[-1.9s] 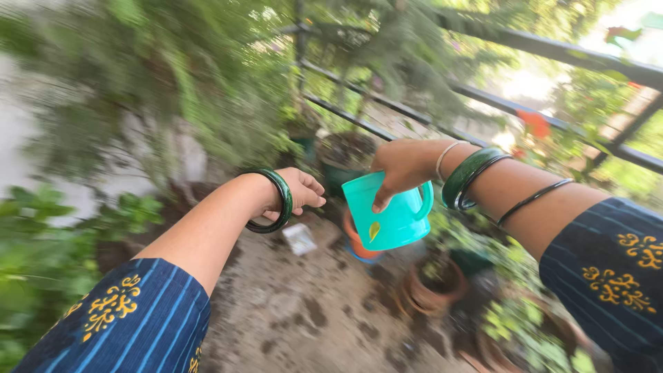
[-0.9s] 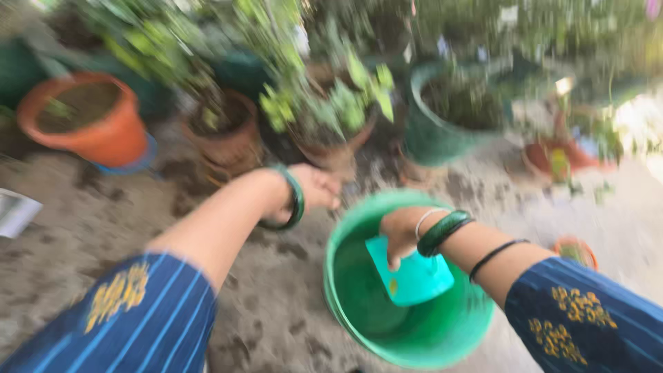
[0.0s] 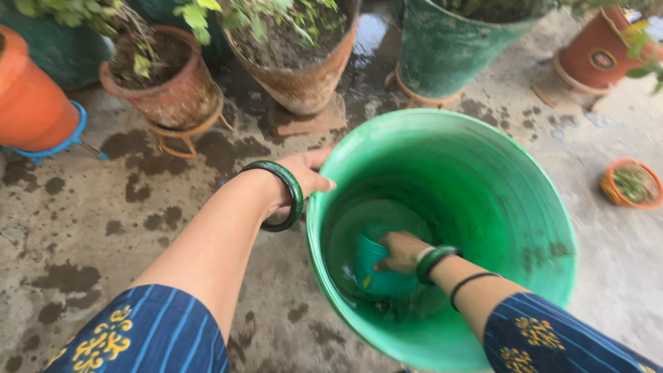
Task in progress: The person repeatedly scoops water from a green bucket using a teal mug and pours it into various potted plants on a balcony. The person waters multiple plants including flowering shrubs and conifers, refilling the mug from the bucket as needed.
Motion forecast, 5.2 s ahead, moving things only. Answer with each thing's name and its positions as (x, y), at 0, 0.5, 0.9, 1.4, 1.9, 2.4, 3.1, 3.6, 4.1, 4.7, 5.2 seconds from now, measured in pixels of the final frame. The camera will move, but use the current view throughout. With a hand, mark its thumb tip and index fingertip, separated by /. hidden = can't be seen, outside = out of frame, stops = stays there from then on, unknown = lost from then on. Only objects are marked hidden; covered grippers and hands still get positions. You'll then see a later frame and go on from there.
teal plastic mug: (383, 261) (381, 211) hidden hidden hidden hidden hidden hidden hidden hidden hidden
left hand: (334, 186)/(351, 147) (305, 212)/(309, 187) unknown
right hand: (378, 270)/(378, 257) (398, 267)/(397, 262) unknown

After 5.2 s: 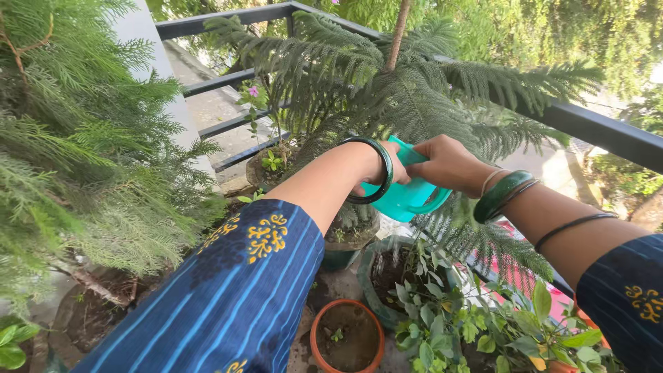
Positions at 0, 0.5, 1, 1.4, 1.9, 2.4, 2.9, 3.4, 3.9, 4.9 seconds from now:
teal plastic mug: (407, 183) (415, 172) (419, 167) (421, 168) (423, 171) (423, 170) (416, 170) (416, 170) (421, 168) (426, 153)
left hand: (408, 184)/(397, 154) (412, 179)/(397, 156) (414, 177)/(396, 140) (414, 177)/(394, 174) (412, 179)/(391, 168) (412, 174)/(389, 167) (410, 167)/(387, 157) (394, 168)/(373, 151) (395, 181)/(380, 159) (412, 173)/(387, 132)
right hand: (410, 172)/(408, 167) (413, 158)/(410, 154) (417, 149)/(416, 145) (419, 146)/(420, 146) (424, 144)/(430, 144) (426, 139)/(429, 143) (423, 139)/(425, 145) (427, 139)/(433, 140) (437, 135)/(437, 145) (452, 129)/(435, 145)

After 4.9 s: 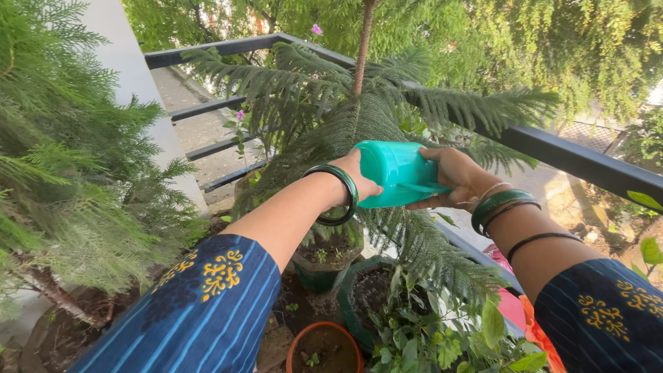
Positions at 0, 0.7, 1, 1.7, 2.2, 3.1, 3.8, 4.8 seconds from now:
teal plastic mug: (397, 174) (361, 185) (315, 213) (346, 359) outside outside hidden outside
left hand: (380, 194)/(358, 153) (330, 213)/(317, 182) (292, 181)/(286, 192) (335, 287)/(333, 286) outside outside outside outside
right hand: (422, 149)/(407, 165) (365, 192)/(378, 176) (312, 230)/(328, 205) outside/(360, 333) outside outside unknown

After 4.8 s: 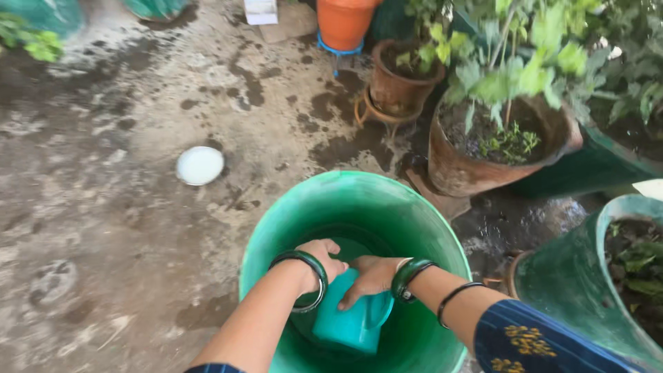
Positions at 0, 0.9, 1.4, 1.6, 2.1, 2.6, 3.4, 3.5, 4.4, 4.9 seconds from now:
teal plastic mug: (352, 311) (337, 278) (352, 221) (504, 26) hidden hidden outside outside outside outside
left hand: (342, 268)/(333, 251) (340, 280)/(332, 263) (344, 157)/(310, 130) outside unknown
right hand: (343, 310)/(347, 292) (355, 314)/(353, 308) (420, 330)/(418, 306) outside/(637, 100) unknown

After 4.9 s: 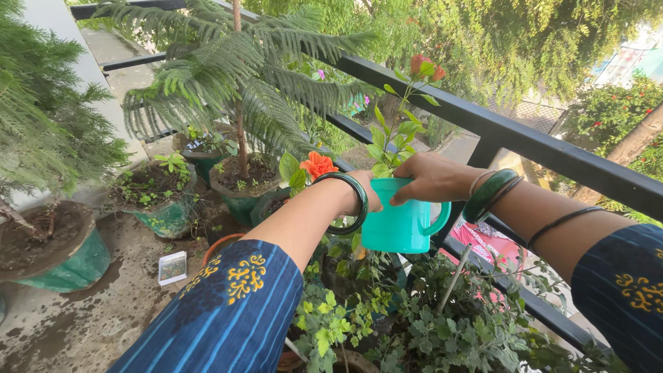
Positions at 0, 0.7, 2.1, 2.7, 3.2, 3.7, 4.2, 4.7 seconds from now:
teal plastic mug: (398, 216) (437, 286) outside outside outside outside outside (536, 366)
left hand: (378, 211)/(368, 175) (430, 284)/(407, 237) outside/(524, 372) outside outside outside/(511, 371) outside/(498, 335) (524, 371)/(479, 328)
right hand: (396, 203)/(403, 192) (450, 296)/(453, 276) outside outside outside/(525, 371) (530, 364)/(524, 362) (557, 351)/(547, 356) (561, 345)/(540, 343)

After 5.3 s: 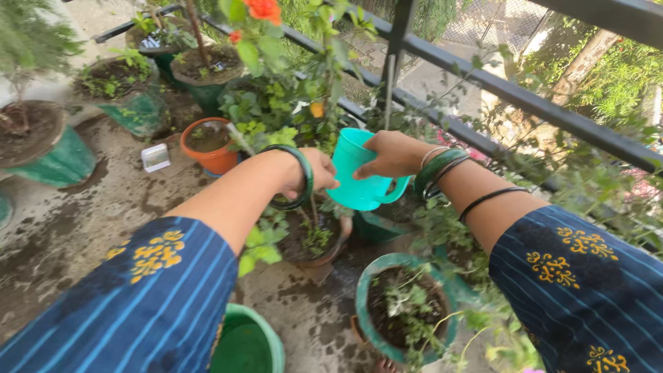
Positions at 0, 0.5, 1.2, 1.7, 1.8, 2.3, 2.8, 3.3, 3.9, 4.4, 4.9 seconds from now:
teal plastic mug: (360, 171) (214, 259) outside outside outside (220, 359) outside outside outside hidden hidden
left hand: (339, 186)/(332, 174) (188, 250)/(194, 245) (166, 361)/(169, 347) outside/(207, 354) outside/(209, 356) outside/(205, 361) (178, 358)/(182, 368) (11, 331)/(5, 326) outside unknown
right hand: (358, 178)/(372, 160) (209, 269)/(235, 246) outside/(215, 351) outside/(239, 363) outside/(242, 359) (237, 368)/(236, 369) outside outside outside unknown

